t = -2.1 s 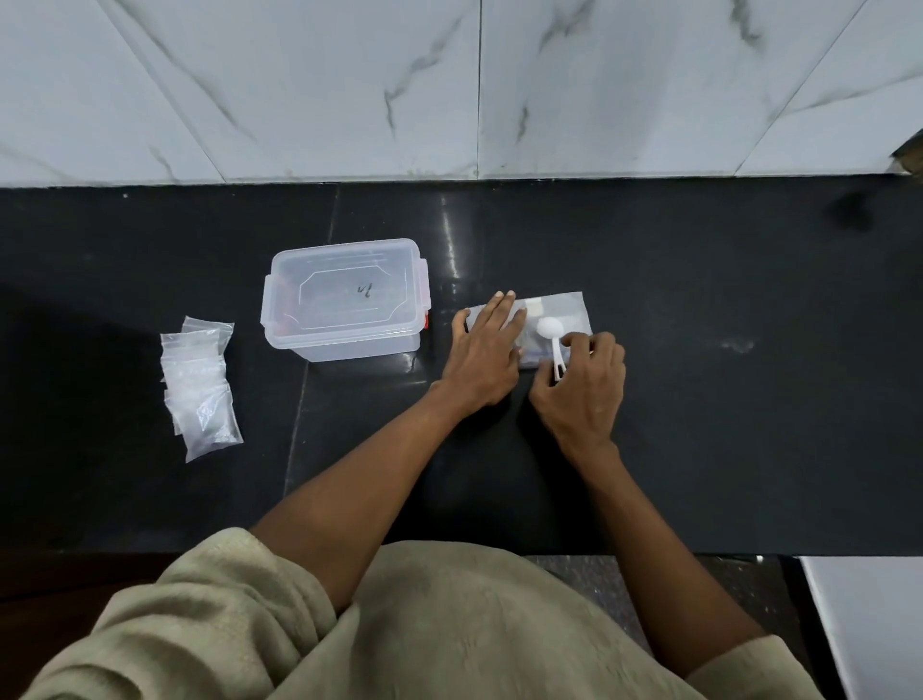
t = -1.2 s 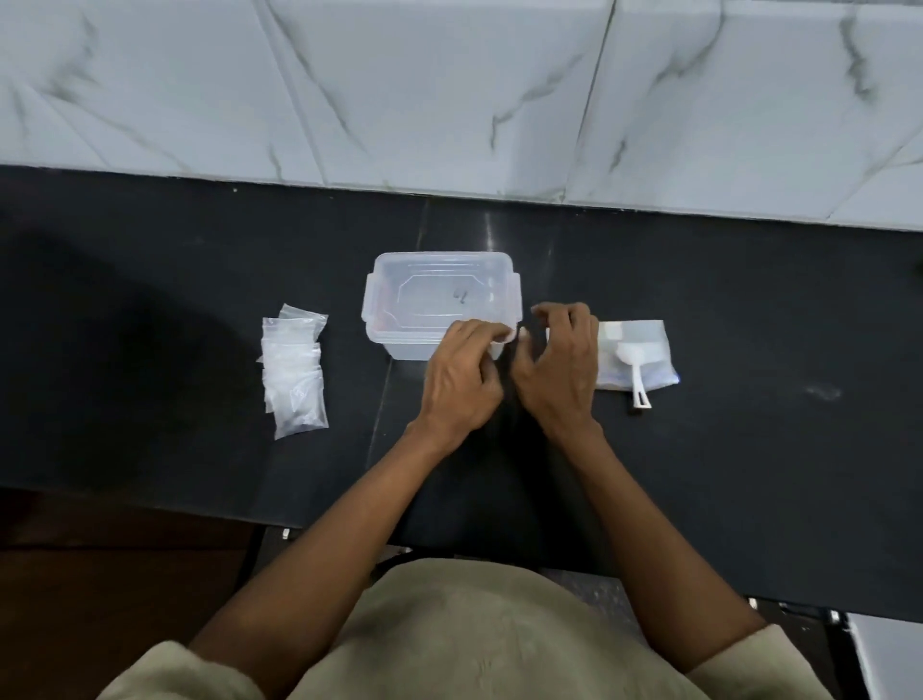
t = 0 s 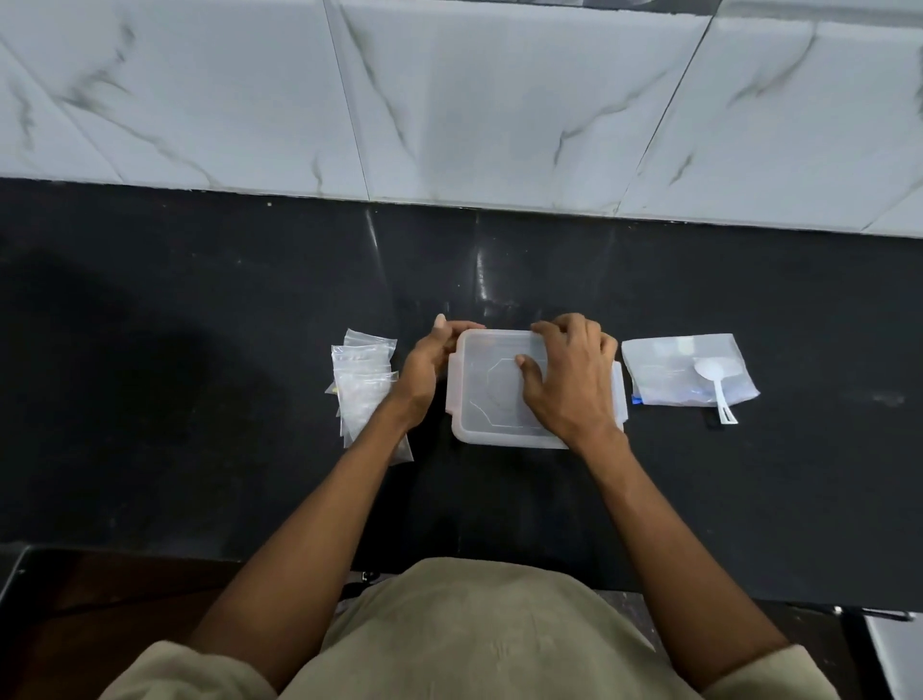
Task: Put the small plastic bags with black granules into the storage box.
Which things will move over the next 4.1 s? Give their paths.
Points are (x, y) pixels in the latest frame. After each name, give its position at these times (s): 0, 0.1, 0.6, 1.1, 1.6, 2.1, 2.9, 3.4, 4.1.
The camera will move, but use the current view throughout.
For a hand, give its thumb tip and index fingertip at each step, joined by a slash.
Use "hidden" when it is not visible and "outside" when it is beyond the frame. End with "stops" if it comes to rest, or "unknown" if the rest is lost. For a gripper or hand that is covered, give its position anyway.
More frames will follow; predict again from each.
clear plastic lid: (535, 388) (536, 387) (533, 390) (542, 384) (523, 473) (513, 485) stops
bunch of small plastic bags with granules: (366, 393) (366, 393) (366, 393) (366, 393) (366, 393) (366, 393) (368, 398) (368, 394) (400, 342)
left hand: (441, 316)/(482, 335) (446, 324)/(487, 341) (453, 349)/(472, 362) (465, 351)/(488, 379) (477, 353)/(488, 341) (477, 342)/(476, 327) (353, 390)/(331, 362) (365, 378)/(357, 376) (363, 322)/(373, 338)
right hand: (522, 355)/(537, 330) (522, 349)/(535, 330) (534, 334)/(531, 339) (554, 319)/(545, 322) (536, 499)/(524, 489) (518, 548)/(517, 534) (374, 448)/(392, 388) (376, 401)/(391, 388) (431, 337)/(433, 354)

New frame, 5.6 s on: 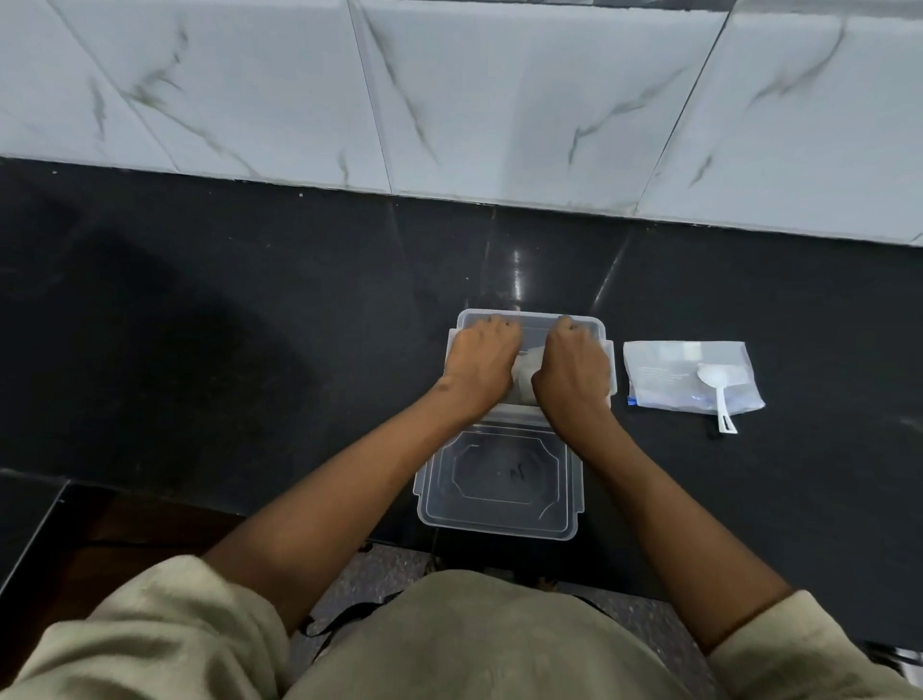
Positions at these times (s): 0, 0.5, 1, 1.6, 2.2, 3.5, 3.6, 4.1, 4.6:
clear plastic lid: (499, 479) (499, 479) (499, 479) (499, 479) (495, 470) (535, 350) (531, 351) (534, 350) (543, 351)
left hand: (497, 360)/(505, 331) (503, 384)/(504, 374) (519, 393)/(510, 403) (437, 461)/(420, 440) (383, 425)/(395, 458) (455, 351)/(450, 330) (451, 355)/(449, 334) (453, 367)/(459, 360) (461, 360)/(460, 359)
right hand: (547, 360)/(566, 323) (530, 376)/(542, 360) (526, 387)/(535, 379) (580, 478)/(597, 464) (572, 492)/(577, 468) (604, 360)/(626, 337) (599, 362)/(622, 338) (602, 354)/(610, 337) (609, 356)/(619, 359)

